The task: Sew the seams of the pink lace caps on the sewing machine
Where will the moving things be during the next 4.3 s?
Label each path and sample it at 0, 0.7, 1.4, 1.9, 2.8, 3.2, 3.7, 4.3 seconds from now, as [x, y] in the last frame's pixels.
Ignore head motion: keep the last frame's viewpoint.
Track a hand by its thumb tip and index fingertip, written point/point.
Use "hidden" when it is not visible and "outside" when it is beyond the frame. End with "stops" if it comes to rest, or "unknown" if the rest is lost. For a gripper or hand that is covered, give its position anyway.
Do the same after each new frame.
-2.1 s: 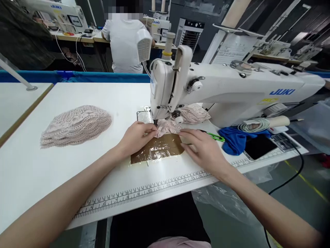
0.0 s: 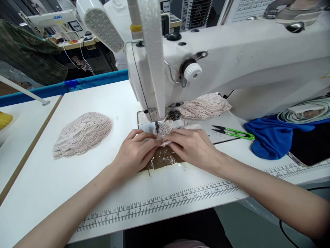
pink lace cap: [165, 132] [170, 137] [169, 131] [167, 129] [164, 126] [164, 127] [164, 128] [164, 126]
left hand: [154, 145]/[162, 144] [158, 153]/[163, 151] [156, 156]/[163, 146] [156, 153]/[163, 144] [158, 149]/[162, 140] [158, 149]/[161, 141] [159, 148]/[160, 138] [159, 145]/[159, 133]
right hand: [172, 139]/[164, 139] [191, 137]/[190, 137] [171, 148]/[163, 143] [170, 146]/[163, 142] [169, 142]/[161, 137] [167, 144]/[161, 139] [166, 143]/[160, 135] [165, 140]/[159, 131]

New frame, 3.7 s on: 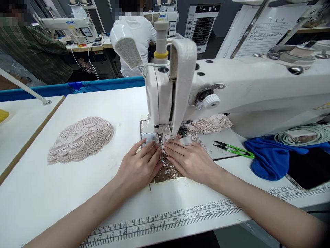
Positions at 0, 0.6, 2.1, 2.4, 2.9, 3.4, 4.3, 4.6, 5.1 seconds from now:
pink lace cap: [168, 141] [167, 138] [173, 151] [176, 161] [156, 148] [148, 145] [146, 145] [145, 143] [151, 151]
left hand: [162, 160]/[163, 150] [162, 157]/[163, 145] [161, 159]/[157, 154] [165, 168]/[167, 154] [158, 153]/[156, 136] [163, 162]/[163, 149] [165, 164]/[165, 148] [154, 163]/[159, 161] [161, 160]/[159, 146]
right hand: [169, 156]/[163, 147] [168, 153]/[162, 143] [181, 142]/[176, 143] [183, 141]/[177, 144] [178, 151]/[164, 149] [175, 150]/[165, 149] [175, 151]/[165, 145] [175, 154]/[164, 154] [166, 150]/[163, 149]

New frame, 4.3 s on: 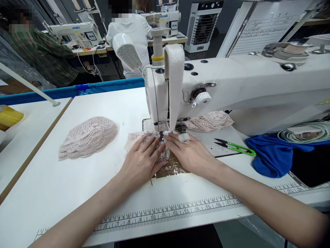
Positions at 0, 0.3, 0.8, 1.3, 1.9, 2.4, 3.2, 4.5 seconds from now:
pink lace cap: [148, 143] [147, 141] [153, 148] [157, 142] [157, 141] [158, 149] [148, 141] [147, 140]
left hand: [166, 161]/[166, 145] [156, 159]/[160, 157] [162, 157]/[160, 144] [158, 143]/[161, 141] [163, 143]/[162, 140] [157, 148]/[164, 148] [158, 157]/[166, 149] [157, 154]/[165, 148]
right hand: [176, 148]/[166, 143] [176, 151]/[165, 151] [167, 147]/[164, 146] [168, 139]/[168, 139] [168, 138]/[168, 139] [169, 149]/[166, 150] [172, 155]/[167, 158] [172, 149]/[166, 150]

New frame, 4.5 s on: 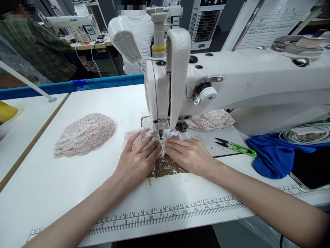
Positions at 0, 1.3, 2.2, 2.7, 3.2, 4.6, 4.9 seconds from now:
pink lace cap: [146, 138] [144, 135] [142, 133] [141, 129] [138, 129] [91, 130] [80, 134]
left hand: [156, 153]/[164, 147] [156, 153]/[163, 147] [158, 154]/[162, 146] [159, 151]/[161, 141] [146, 143]/[150, 134] [76, 118]/[79, 115] [62, 116]/[72, 110]
right hand: [172, 148]/[165, 149] [174, 146]/[164, 146] [174, 145]/[163, 143] [174, 142]/[163, 142] [178, 142]/[164, 138] [105, 115]/[100, 113] [124, 143]/[113, 138]

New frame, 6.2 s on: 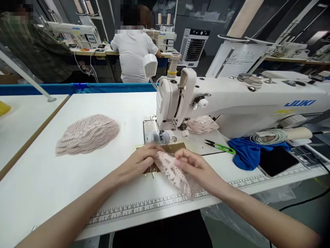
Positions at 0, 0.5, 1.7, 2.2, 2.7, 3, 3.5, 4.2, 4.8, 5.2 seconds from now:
pink lace cap: [173, 172] [179, 168] [157, 173] [159, 174] [159, 175] [160, 174] [161, 183] [168, 166] [167, 161] [167, 160]
left hand: [154, 155]/[164, 162] [163, 162]/[161, 162] [158, 153]/[156, 150] [160, 154]/[163, 153] [158, 155]/[161, 156] [160, 159]/[166, 152] [165, 168]/[168, 174] [167, 159]/[169, 150] [168, 154]/[169, 142] [168, 154]/[168, 142]
right hand: [174, 162]/[175, 165] [185, 147]/[185, 149] [166, 154]/[168, 156] [170, 156]/[167, 153] [170, 157]/[166, 155] [173, 159]/[169, 161] [177, 171]/[174, 173] [169, 141]/[169, 144] [170, 146]/[167, 142] [171, 145]/[167, 141]

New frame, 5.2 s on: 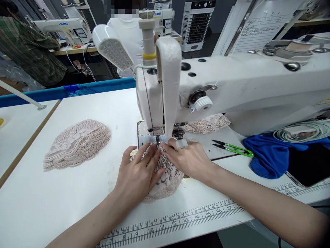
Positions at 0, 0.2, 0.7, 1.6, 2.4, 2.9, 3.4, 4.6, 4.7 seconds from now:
pink lace cap: [163, 172] [164, 172] [164, 169] [162, 157] [162, 149] [160, 156] [160, 152] [159, 149] [159, 147]
left hand: [164, 164]/[164, 149] [164, 164]/[164, 150] [163, 162]/[162, 147] [148, 163]/[155, 176] [162, 152]/[156, 162] [159, 171]/[162, 167] [156, 171]/[163, 162] [155, 156]/[161, 148] [155, 149]/[160, 151]
right hand: [168, 151]/[164, 145] [168, 150]/[164, 145] [169, 148]/[164, 142] [174, 169]/[180, 174] [172, 147]/[165, 146] [172, 164]/[168, 167] [172, 163]/[167, 166] [170, 150]/[162, 149] [168, 146]/[163, 144]

